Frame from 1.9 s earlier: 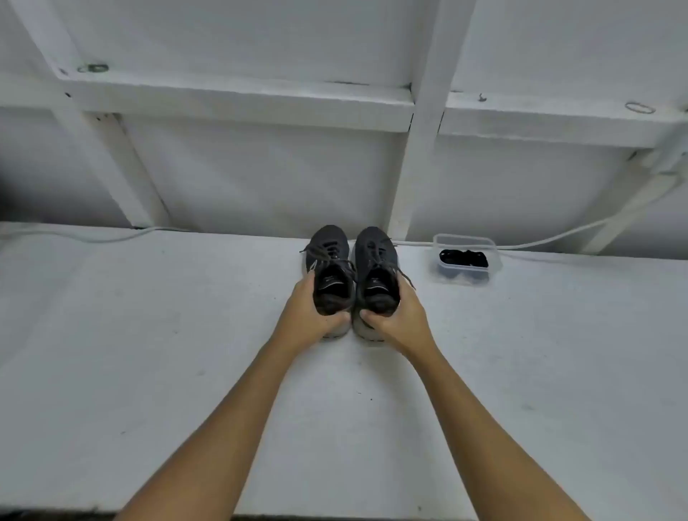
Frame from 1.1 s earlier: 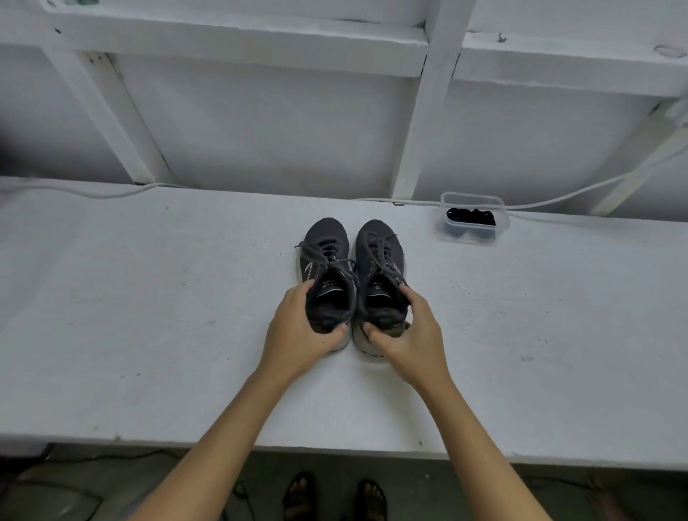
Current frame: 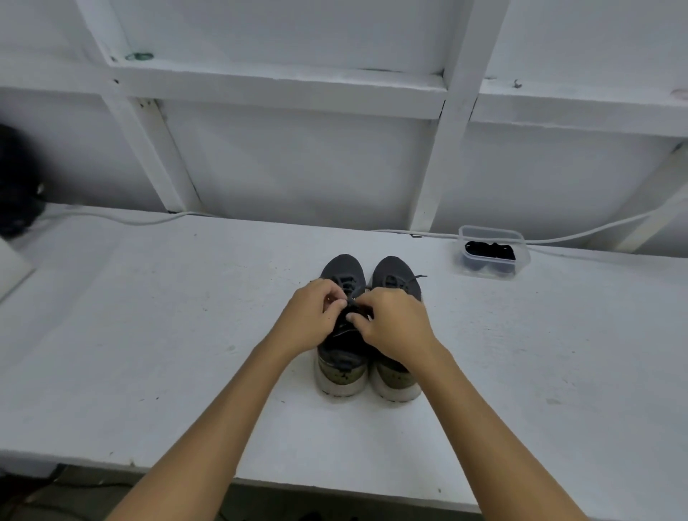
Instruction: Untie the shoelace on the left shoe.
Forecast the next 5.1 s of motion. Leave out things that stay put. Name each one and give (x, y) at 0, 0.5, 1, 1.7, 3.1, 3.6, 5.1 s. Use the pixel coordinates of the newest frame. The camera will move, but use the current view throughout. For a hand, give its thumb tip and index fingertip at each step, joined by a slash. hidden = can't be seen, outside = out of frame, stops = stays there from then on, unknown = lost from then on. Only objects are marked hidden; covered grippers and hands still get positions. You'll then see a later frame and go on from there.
dark gray sneaker (left foot): (343, 325) (343, 325) (343, 325) (343, 325) (343, 325) (343, 325) (316, 311)
dark gray shoelace: (348, 299) (343, 296) (335, 280) (335, 282) (339, 289) (341, 294) (320, 287)
left hand: (342, 300)/(345, 300) (331, 278)/(336, 284) (314, 243)/(317, 244) (326, 269)/(329, 276) (322, 286)/(326, 288) (257, 252)/(255, 256) (305, 292)/(309, 298)
right hand: (348, 311)/(357, 311) (349, 310)/(352, 310) (350, 309)/(351, 310) (345, 308)/(349, 308) (354, 310)/(361, 311) (422, 243)/(418, 252) (334, 302)/(326, 293)

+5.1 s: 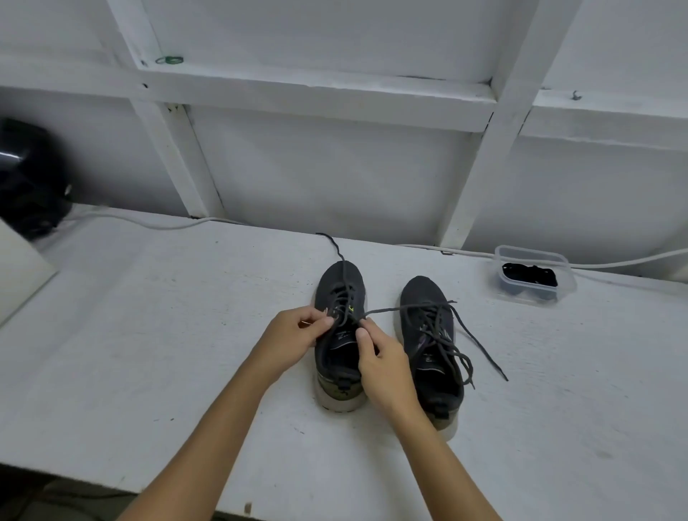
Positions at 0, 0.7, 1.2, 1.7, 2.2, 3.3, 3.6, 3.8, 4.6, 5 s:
left hand: (331, 315)/(334, 321) (330, 318)/(335, 319) (321, 317)/(330, 310) (326, 312)/(336, 312) (329, 318)/(333, 323) (307, 300)/(309, 304) (327, 322)/(333, 318) stops
right hand: (362, 328)/(353, 316) (359, 326)/(346, 335) (357, 326)/(342, 333) (360, 325)/(340, 328) (361, 327)/(342, 330) (360, 327)/(354, 346) (357, 320)/(350, 329) (351, 319)/(347, 321) (356, 306)/(356, 316) (362, 302)/(361, 312)

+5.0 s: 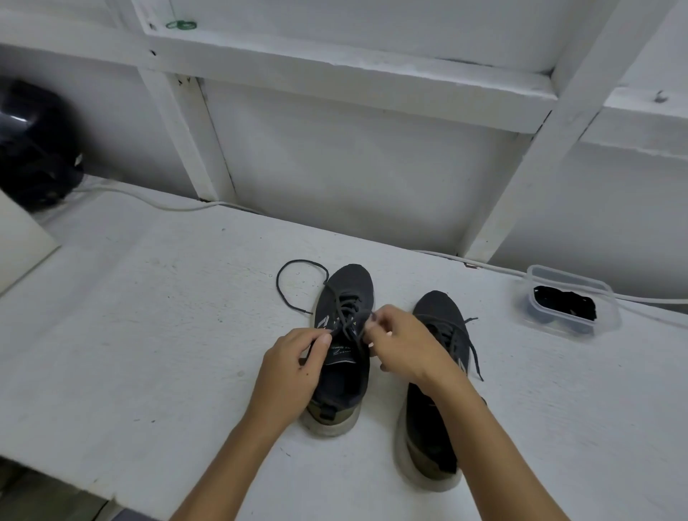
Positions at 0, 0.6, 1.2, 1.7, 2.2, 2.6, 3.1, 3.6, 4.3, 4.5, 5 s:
dark gray sneaker (left foot): (341, 348) (339, 348) (339, 349) (339, 349) (337, 346) (332, 340) stops
dark gray shoelace: (347, 318) (343, 315) (347, 316) (345, 312) (343, 303) (336, 299) (330, 297) (324, 298) (310, 295) (317, 296) (316, 297)
left hand: (324, 337)/(332, 332) (324, 337)/(332, 333) (324, 338)/(333, 333) (324, 338)/(333, 334) (333, 321)/(336, 322) (320, 300)/(325, 309) (298, 282)/(307, 291) (291, 281)/(301, 291) (280, 283)/(288, 290) (322, 310)/(328, 318) (322, 311)/(327, 311)
right hand: (369, 318)/(367, 329) (352, 331)/(359, 348) (401, 291)/(394, 304) (366, 319)/(365, 332) (360, 338)/(351, 355) (357, 335)/(346, 318) (357, 334)/(349, 319) (360, 334)/(338, 334) stops

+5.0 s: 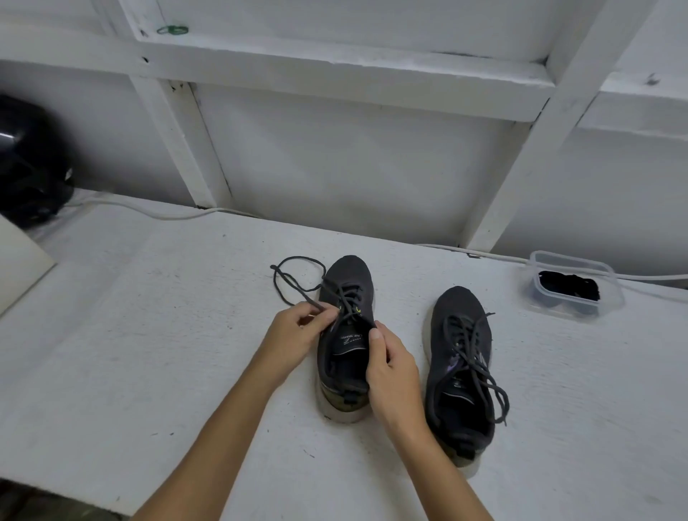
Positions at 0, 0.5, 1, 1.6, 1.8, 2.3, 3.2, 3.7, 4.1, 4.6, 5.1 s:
dark gray shoelace: (328, 297) (328, 293) (328, 295) (329, 294) (337, 292) (335, 293) (337, 291) (341, 295) (349, 292) (352, 291) (360, 292)
left hand: (334, 310)/(340, 309) (334, 315)/(338, 311) (344, 321)/(340, 306) (343, 320)/(346, 307) (342, 316)/(352, 315) (342, 319)/(342, 305) stops
right hand: (377, 330)/(355, 328) (381, 308)/(363, 319) (359, 301)/(357, 306) (365, 299)/(363, 300) (374, 294)/(379, 303) (364, 301)/(369, 310) (363, 298)/(365, 309) (367, 294)/(367, 306) (360, 298)/(369, 311) (360, 276)/(364, 303) (424, 274)/(416, 276)

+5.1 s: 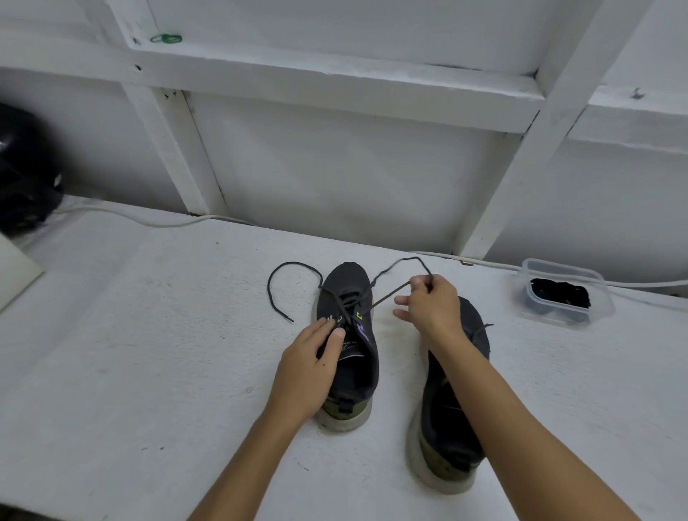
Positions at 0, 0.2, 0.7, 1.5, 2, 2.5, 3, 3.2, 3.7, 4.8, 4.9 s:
left hand: (338, 331)/(335, 315) (338, 331)/(335, 316) (339, 331)/(337, 315) (331, 307)/(334, 312) (329, 303)/(328, 310) (328, 303)/(327, 309) (330, 308)/(329, 313) (333, 308)/(332, 311) (333, 321)/(340, 317) (342, 329)/(344, 314) (341, 329)/(342, 312)
right hand: (418, 282)/(410, 284) (404, 281)/(403, 292) (366, 304)/(369, 313) (362, 330)/(347, 330) (359, 337)/(348, 324) (363, 338)/(350, 326) (361, 338)/(352, 325) (361, 334)/(349, 335) (351, 323)/(351, 330) (381, 290)/(378, 295) (370, 292)/(374, 299)

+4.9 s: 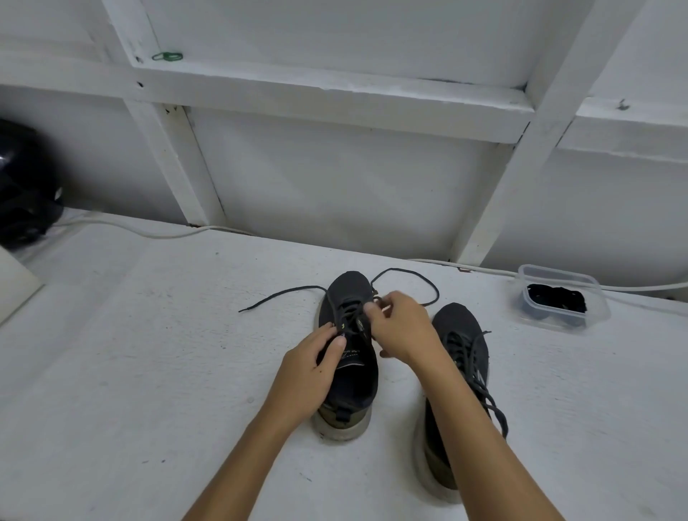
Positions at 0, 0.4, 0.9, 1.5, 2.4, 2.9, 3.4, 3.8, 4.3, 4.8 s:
dark gray shoelace: (357, 306) (362, 306) (370, 305) (381, 297) (386, 296) (373, 301) (369, 300) (370, 300) (362, 302) (353, 304)
left hand: (342, 337)/(342, 321) (342, 338)/(345, 322) (341, 338)/(347, 329) (343, 340)/(349, 336) (344, 339)/(342, 323) (335, 312)/(336, 316) (335, 314)/(335, 319) (339, 320)/(337, 321) (332, 312)/(332, 320) (290, 290)/(297, 297)
right hand: (370, 300)/(373, 307) (371, 300)/(376, 318) (362, 320)/(367, 337) (389, 295)/(385, 312) (397, 298)/(391, 310) (365, 333)/(356, 323) (371, 341)/(365, 325) stops

